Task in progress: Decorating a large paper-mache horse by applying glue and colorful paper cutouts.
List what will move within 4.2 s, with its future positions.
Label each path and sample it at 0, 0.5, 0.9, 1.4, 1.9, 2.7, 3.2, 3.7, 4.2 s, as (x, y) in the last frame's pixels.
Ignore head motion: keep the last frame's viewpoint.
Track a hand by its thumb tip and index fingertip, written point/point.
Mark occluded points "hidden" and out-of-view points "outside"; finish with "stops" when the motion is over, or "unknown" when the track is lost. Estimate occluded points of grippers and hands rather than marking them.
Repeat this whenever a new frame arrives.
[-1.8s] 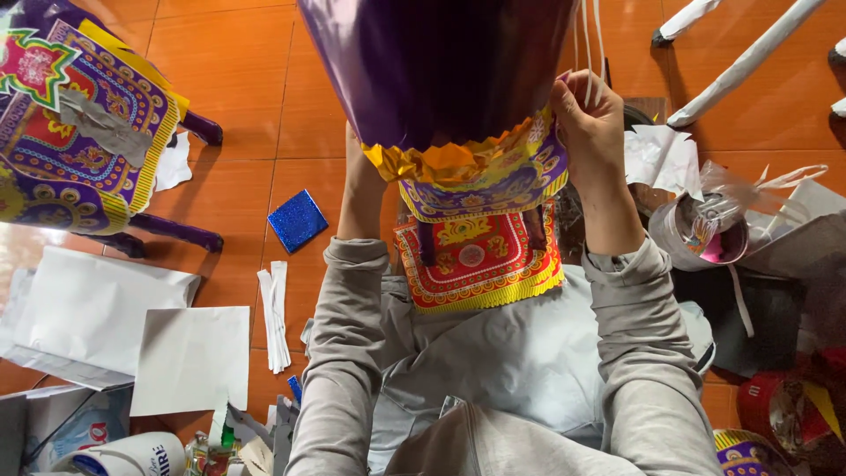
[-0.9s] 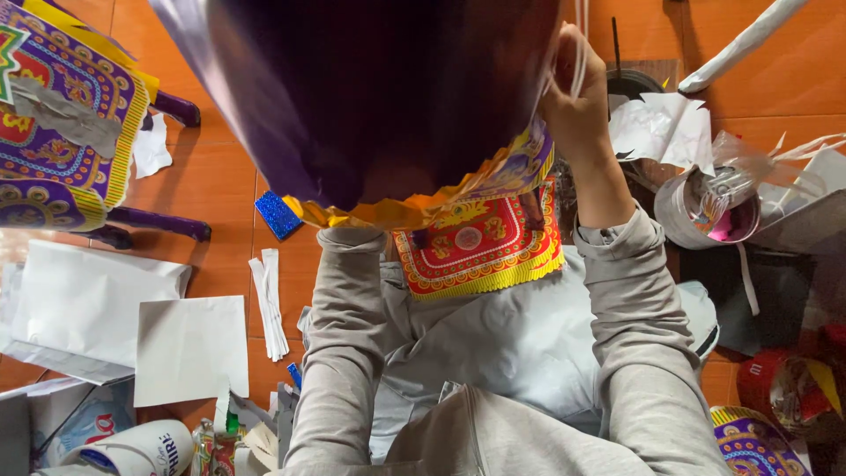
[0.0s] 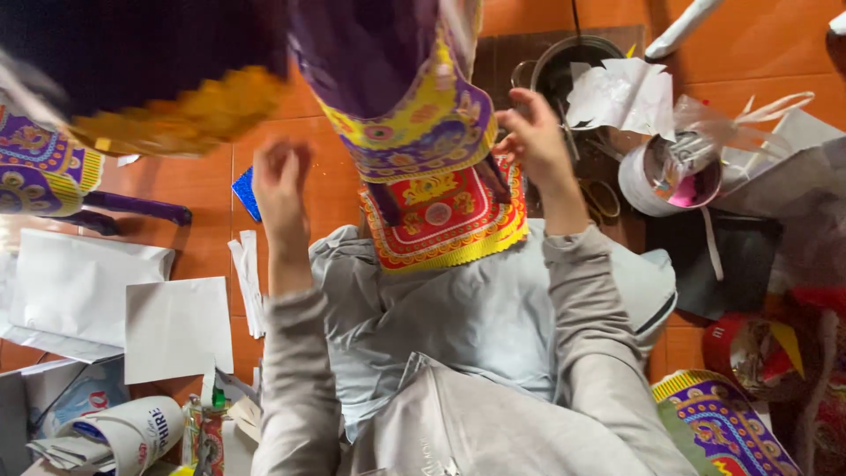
purple paper-mache horse: (390, 66) (377, 100) (392, 98) (395, 106) (389, 105) (402, 77) (400, 85) (417, 79) (333, 100)
yellow and purple patterned paper cutout: (416, 132) (416, 132) (416, 132) (382, 152) (388, 158) (388, 158) (388, 158) (388, 158) (402, 168)
left hand: (294, 157)/(289, 142) (308, 261)/(315, 255) (406, 226)/(411, 213) (456, 158)/(464, 92) (458, 231)/(465, 205) (383, 194)/(366, 167) (385, 200)/(365, 166) (371, 161)/(378, 136) (373, 170)/(382, 141)
right hand: (509, 105)/(512, 90) (469, 156)/(470, 120) (476, 153)/(485, 114) (481, 153)/(488, 116) (490, 159)/(487, 139) (477, 173)/(494, 131) (455, 206)/(487, 178) (417, 271)/(423, 265) (333, 222)/(313, 173)

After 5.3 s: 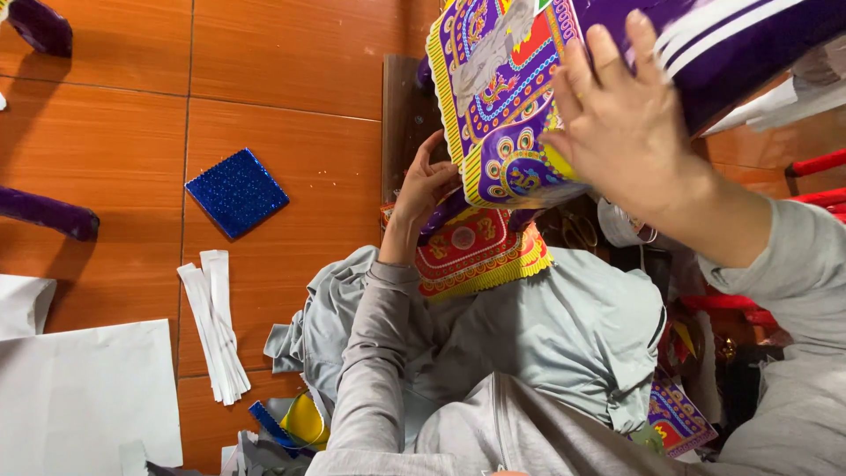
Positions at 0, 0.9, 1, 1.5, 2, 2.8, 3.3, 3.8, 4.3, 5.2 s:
purple paper-mache horse: (568, 73) (575, 78) (574, 81) (555, 91) (574, 79) (564, 53) (548, 36) (554, 36) (535, 69) (500, 66)
yellow and purple patterned paper cutout: (535, 169) (552, 166) (552, 166) (552, 166) (596, 142) (540, 136) (531, 134) (528, 131) (477, 131) (477, 131)
left hand: (454, 165)/(442, 133) (460, 166)/(449, 134) (460, 165)/(449, 134) (460, 165)/(449, 134) (459, 166)/(450, 134) (474, 154)/(456, 110) (538, 125)/(513, 60) (543, 125)/(521, 61) (468, 148)/(431, 94) (414, 178)/(408, 146)
right hand: (544, 140)/(563, 67) (562, 87)/(554, 80) (565, 90)/(554, 74) (580, 73)/(566, 45) (511, 191)/(509, 132) (452, 241)/(437, 227) (435, 182)/(436, 176) (438, 190)/(439, 190) (581, 169)/(564, 158) (507, 181)/(520, 159)

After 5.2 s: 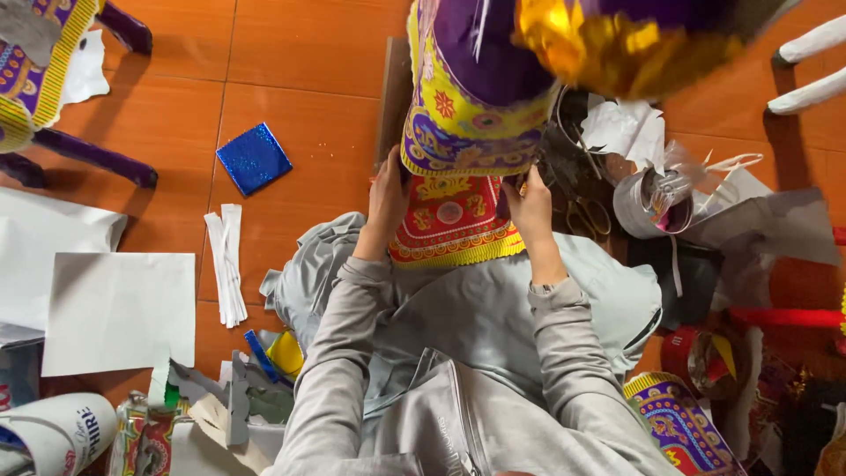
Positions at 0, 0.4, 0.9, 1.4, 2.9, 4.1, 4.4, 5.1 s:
purple paper-mache horse: (482, 66) (481, 70) (482, 72) (479, 41) stops
yellow and purple patterned paper cutout: (469, 132) (469, 132) (469, 132) (458, 142) (456, 127) (504, 119) (505, 120) (526, 121)
left hand: (408, 178)/(399, 148) (483, 198)/(476, 179) (475, 208)/(475, 192) (376, 84)/(386, 77) (377, 38)/(388, 41) (410, 27)/(416, 18) (398, 48)/(398, 35) (419, 64)/(416, 63)
right hand: (503, 183)/(516, 161) (499, 184)/(512, 164) (510, 195)/(523, 169) (556, 85)/(549, 75) (577, 103)/(578, 96) (578, 52)/(575, 44) (580, 52)/(581, 53) (589, 35)/(588, 30)

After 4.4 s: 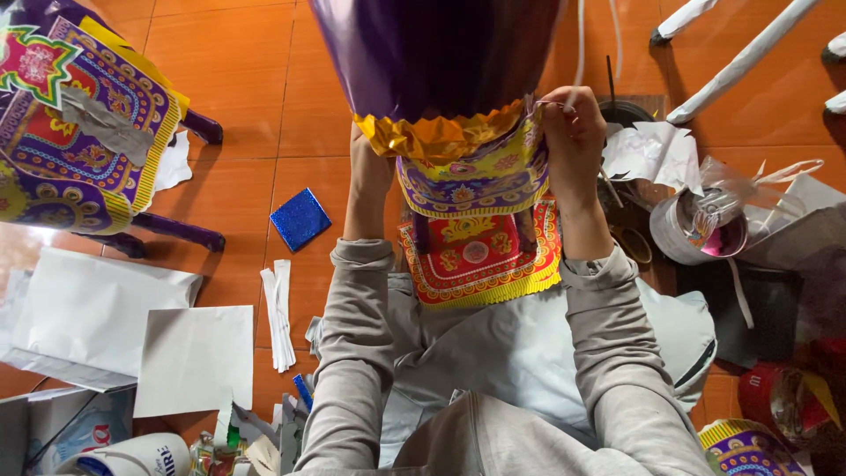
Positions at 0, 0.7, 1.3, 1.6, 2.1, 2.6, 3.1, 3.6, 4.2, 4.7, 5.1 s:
purple paper-mache horse: (456, 99) (456, 99) (456, 99) (456, 99) (456, 99) (456, 99) (415, 124) (416, 139) (436, 140) (434, 147) (434, 151)
yellow and purple patterned paper cutout: (473, 178) (493, 177) (498, 181) (465, 218) (427, 250) (427, 250) (419, 210) (421, 204) (421, 204) (411, 210) (414, 207)
left hand: (392, 122)/(390, 113) (418, 129)/(416, 129) (432, 107)/(427, 89) (406, 97)/(397, 70) (371, 211)/(374, 197) (439, 291)/(438, 276) (471, 260)/(482, 228) (496, 248)/(496, 225) (465, 266)/(466, 232) (470, 239)/(468, 224) (470, 241)/(469, 228)
right hand: (546, 104)/(548, 105) (549, 91)/(548, 86) (548, 77)/(558, 62) (549, 83)/(580, 47) (545, 216)/(544, 218) (500, 196)/(506, 174) (495, 199)/(497, 176) (500, 207)/(503, 184) (499, 243)/(525, 211) (410, 204)/(482, 135) (412, 199)/(471, 134)

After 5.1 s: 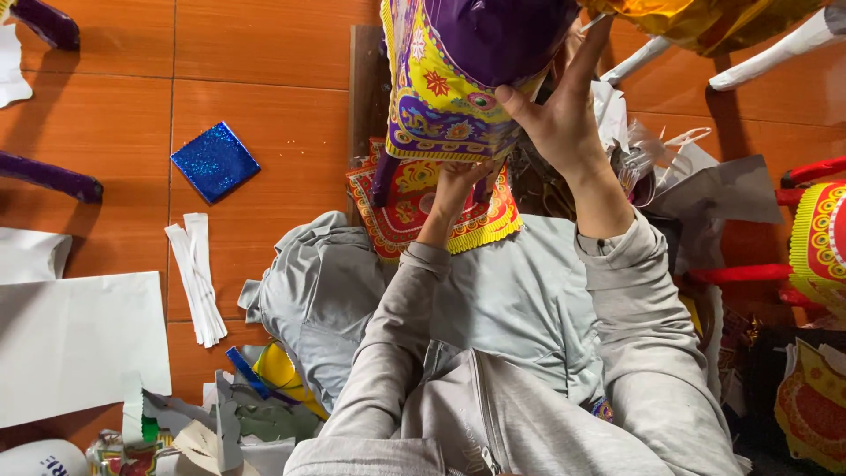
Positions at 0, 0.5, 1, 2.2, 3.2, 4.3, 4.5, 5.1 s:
purple paper-mache horse: (476, 53) (472, 58) (478, 36) (509, 49) (498, 54) (500, 32) stops
yellow and purple patterned paper cutout: (456, 116) (453, 121) (456, 118) (475, 136) (479, 131) (483, 137) stops
left hand: (491, 163)/(490, 150) (494, 167)/(490, 156) (407, 168)/(392, 139) (422, 187)/(406, 151) (416, 148)/(416, 141) (395, 145)/(394, 138) (374, 155)/(376, 148) (293, 235)/(293, 226)
right hand: (500, 94)/(609, 13) (492, 101)/(595, 19) (484, 172)/(504, 139) (496, 112)/(613, 48) (520, 115)/(645, 52) (410, 201)/(402, 165) (430, 277)/(415, 254) (514, 128)/(514, 121)

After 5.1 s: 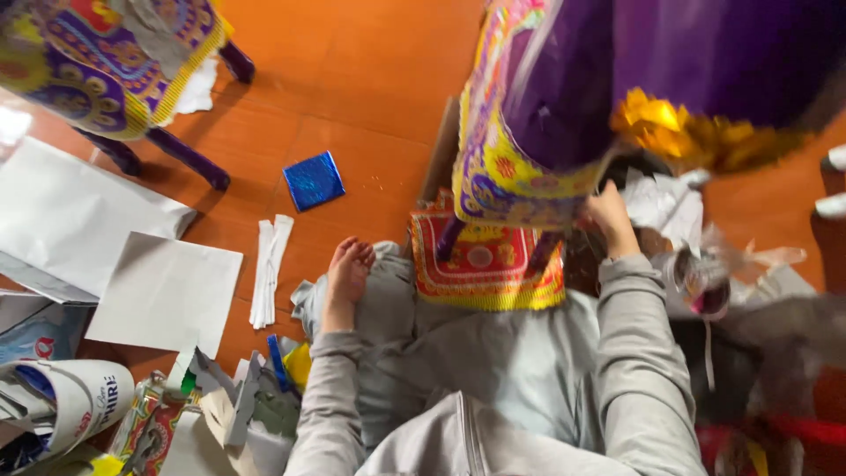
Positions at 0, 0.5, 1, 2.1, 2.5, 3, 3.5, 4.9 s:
purple paper-mache horse: (555, 112) (555, 112) (555, 112) (573, 96) (565, 92) (557, 88) (552, 110) (554, 125)
yellow and purple patterned paper cutout: (522, 188) (522, 188) (522, 188) (555, 177) (554, 174) (551, 168) (562, 172) (525, 180)
left hand: (360, 245)/(362, 237) (370, 239)/(373, 233) (374, 235)/(377, 231) (463, 182)/(476, 178) (476, 185)/(484, 172) (479, 186)/(491, 175) (474, 185)/(487, 175) (447, 178)/(469, 164)
right hand: (584, 202)/(585, 196) (602, 183)/(600, 184) (484, 266)/(476, 247) (486, 168)/(491, 163) (484, 161)/(489, 153) (481, 157)/(487, 149) (494, 153)/(495, 130) (580, 228)/(581, 194)

